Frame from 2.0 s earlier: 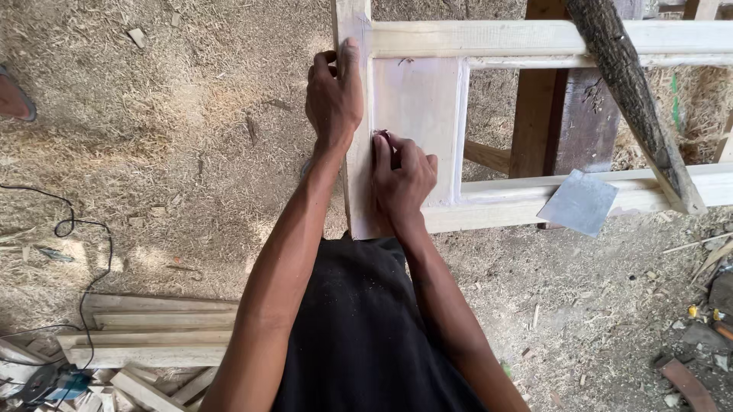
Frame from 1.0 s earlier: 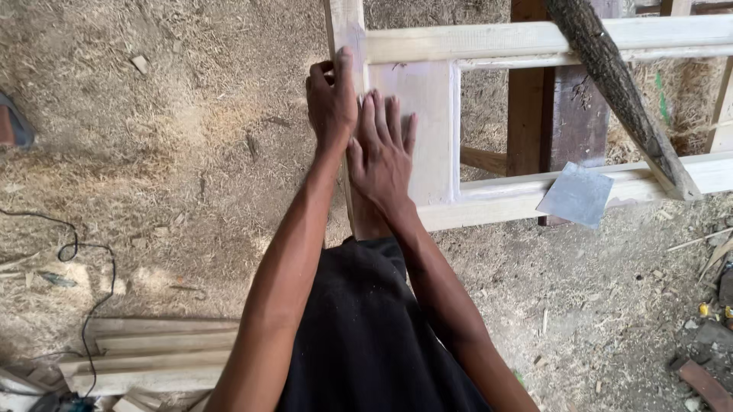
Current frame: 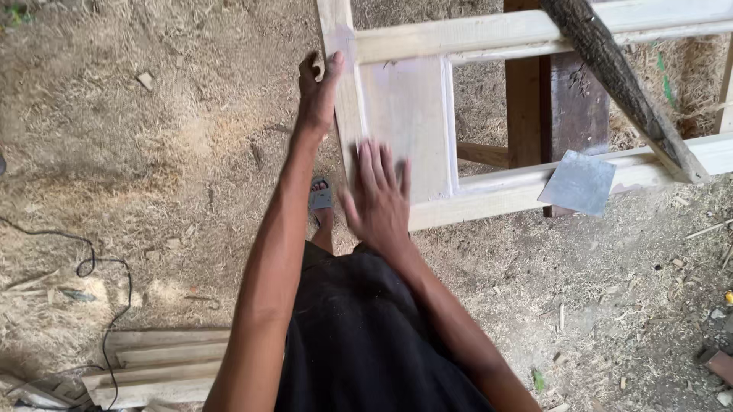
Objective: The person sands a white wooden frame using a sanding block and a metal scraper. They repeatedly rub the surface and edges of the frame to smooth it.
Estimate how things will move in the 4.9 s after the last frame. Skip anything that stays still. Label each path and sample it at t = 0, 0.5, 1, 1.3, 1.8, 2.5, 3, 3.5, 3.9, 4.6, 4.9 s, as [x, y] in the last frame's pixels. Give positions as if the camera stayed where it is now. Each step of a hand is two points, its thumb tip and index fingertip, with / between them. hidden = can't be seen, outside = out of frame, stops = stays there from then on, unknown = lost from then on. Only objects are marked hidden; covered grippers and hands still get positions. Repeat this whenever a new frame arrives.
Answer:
folded reddish-brown sandpaper: [364, 149] [366, 157] [374, 152] [364, 134] [360, 166] [365, 167] [368, 167] [379, 156] [378, 100] [379, 146] [369, 55]
left hand: [335, 57]/[319, 57] [334, 58]/[333, 47] [340, 63]/[341, 57] [337, 59]/[331, 45] [331, 46]/[326, 35] [329, 49]/[336, 51] [330, 43]/[340, 52] [329, 37]/[340, 58] [333, 30]/[341, 44] [330, 30]/[335, 34] [330, 30]/[333, 32]
right hand: [341, 189]/[368, 145] [337, 195]/[370, 148] [343, 190]/[377, 145] [341, 177]/[368, 129] [337, 194]/[364, 150] [342, 140]/[357, 100] [381, 202]/[382, 170] [379, 151]/[387, 149] [376, 96]/[387, 108] [378, 132]/[387, 137] [369, 52]/[377, 67]

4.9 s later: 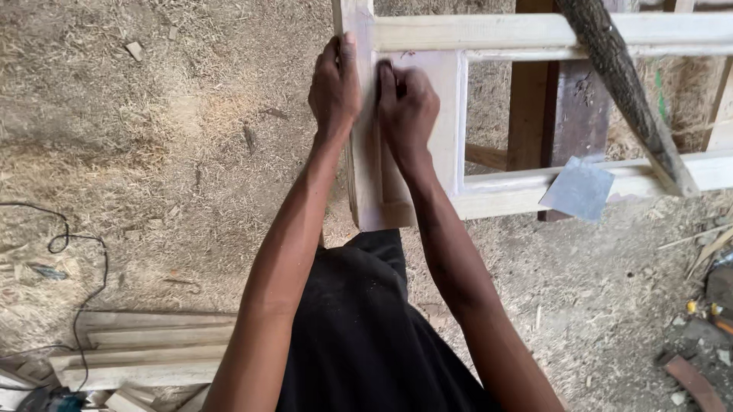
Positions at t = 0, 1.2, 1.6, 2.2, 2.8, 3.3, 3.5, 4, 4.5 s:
folded reddish-brown sandpaper: [385, 74] [392, 151] [393, 159] [348, 204] [342, 190] [335, 228] [344, 191] [356, 181] [352, 195]
left hand: [346, 43]/[345, 41] [345, 23]/[350, 41] [351, 76]/[330, 55] [304, 246]/[323, 224] [292, 241]/[314, 219] [283, 232]/[307, 219] [283, 229]/[305, 216] [283, 228]/[304, 215] [279, 225]/[303, 210]
right hand: [385, 73]/[391, 87] [391, 143]/[402, 152] [392, 161]/[393, 155] [345, 212]/[343, 211] [336, 197]/[340, 194] [343, 225]/[339, 231] [347, 191]/[343, 194] [357, 191]/[352, 170] [348, 198]/[342, 177]

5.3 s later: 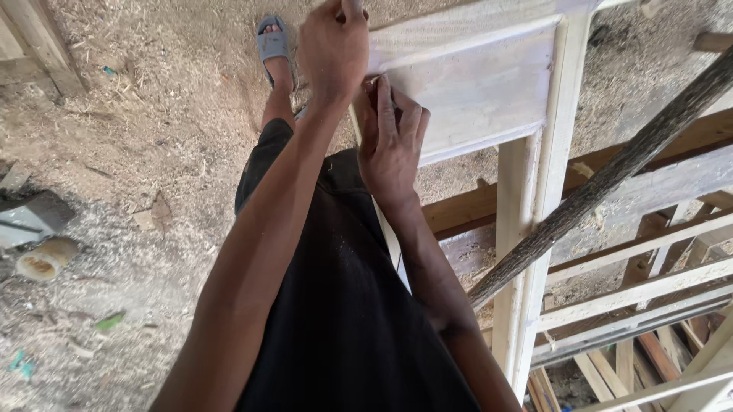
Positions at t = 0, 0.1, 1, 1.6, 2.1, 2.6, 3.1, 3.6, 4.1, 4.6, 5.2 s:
folded reddish-brown sandpaper: [374, 92] [377, 111] [415, 125] [403, 111] [409, 83] hidden hidden hidden hidden [358, 126] [362, 125]
left hand: outside/[358, 30] outside/[358, 19] outside/[368, 27] outside/[371, 23] outside/[367, 18] [408, 10]/[411, 15] [529, 164]/[522, 180] [478, 146]/[480, 163] [354, 79]/[365, 95] outside/[304, 24] outside/[315, 7]
right hand: [377, 113]/[386, 83] [379, 130]/[386, 102] [423, 128]/[424, 119] [395, 99]/[402, 113] [394, 74]/[406, 87] [419, 79]/[420, 98] [424, 180]/[428, 195] [396, 153]/[401, 167] [393, 156]/[399, 168] [341, 109]/[348, 105] [348, 102]/[359, 101]

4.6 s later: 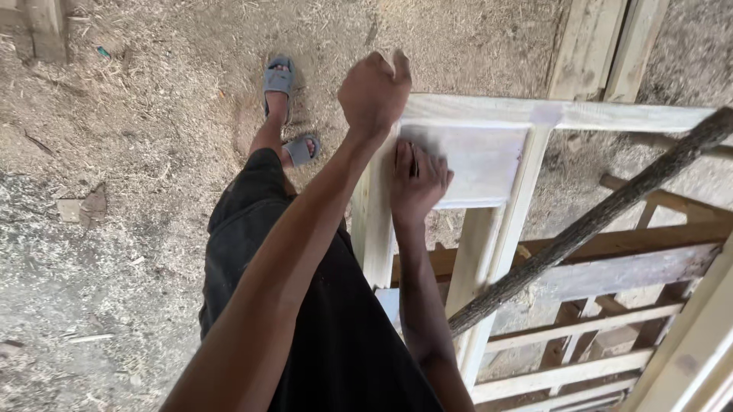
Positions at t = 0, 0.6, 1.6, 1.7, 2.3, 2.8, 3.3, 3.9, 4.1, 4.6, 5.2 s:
folded reddish-brown sandpaper: [412, 158] [422, 156] [423, 138] [419, 143] [417, 150] [405, 147] [399, 129] [397, 128] [397, 149] [407, 176] [418, 209]
left hand: [401, 52]/[388, 81] [405, 57]/[397, 73] [399, 56]/[393, 78] [399, 54]/[394, 75] [398, 58]/[390, 79] [396, 59]/[391, 78] [392, 63]/[389, 85] [384, 64]/[382, 90] [386, 63]/[383, 90] [385, 97]/[379, 116] [391, 116]/[387, 138]
right hand: [405, 143]/[408, 142] [418, 137]/[423, 139] [417, 129]/[417, 140] [413, 130]/[415, 142] [402, 153]/[417, 141] [404, 162]/[411, 138] [396, 167]/[406, 132] [395, 158]/[407, 126] [399, 172]/[406, 139] [386, 211]/[418, 179] [404, 227]/[421, 208]

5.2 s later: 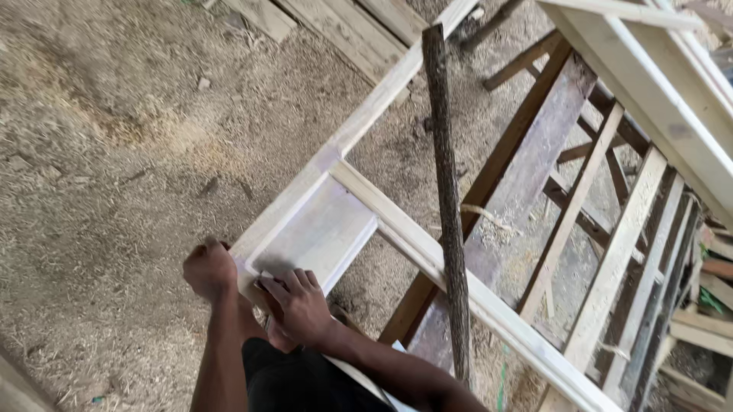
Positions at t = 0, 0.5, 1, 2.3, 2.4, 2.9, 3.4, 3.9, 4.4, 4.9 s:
folded reddish-brown sandpaper: [263, 282] [252, 272] [266, 280] [235, 249] [234, 246] [239, 260] [250, 266] [248, 257] [231, 249] [222, 246]
left hand: [209, 240]/[225, 252] [205, 242]/[220, 258] [201, 235]/[218, 251] [190, 219]/[205, 237] [189, 219]/[205, 235] [187, 215]/[205, 229] [183, 213]/[197, 229] [181, 211]/[196, 226] [182, 215]/[198, 230] [186, 215]/[200, 232]
right hand: [267, 302]/[263, 279] [256, 290]/[254, 269] [272, 293]/[269, 276] [241, 264]/[235, 243] [243, 260]/[234, 241] [253, 266]/[237, 253] [265, 270]/[245, 257] [256, 265]/[240, 249] [243, 259]/[229, 243] [225, 259]/[221, 234]

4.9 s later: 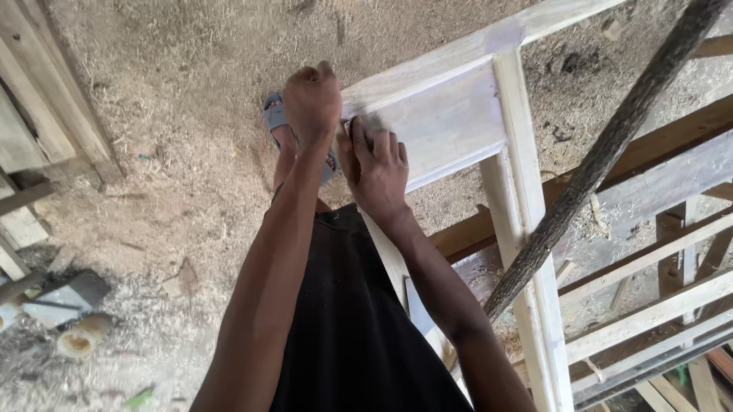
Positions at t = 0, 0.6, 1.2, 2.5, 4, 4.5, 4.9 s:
folded reddish-brown sandpaper: [352, 129] [355, 149] [349, 138] [364, 158] [367, 104] [352, 109] [364, 99]
left hand: [321, 64]/[325, 93] [321, 64]/[326, 91] [323, 59]/[327, 89] [336, 91]/[333, 99] [378, 55]/[360, 64] [384, 47]/[362, 28] [387, 43]/[364, 31]
right hand: [348, 145]/[357, 116] [349, 159]/[359, 132] [341, 160]/[347, 123] [366, 160]/[371, 157] [370, 94]/[366, 111] [364, 104]/[363, 116] [372, 92]/[369, 107]

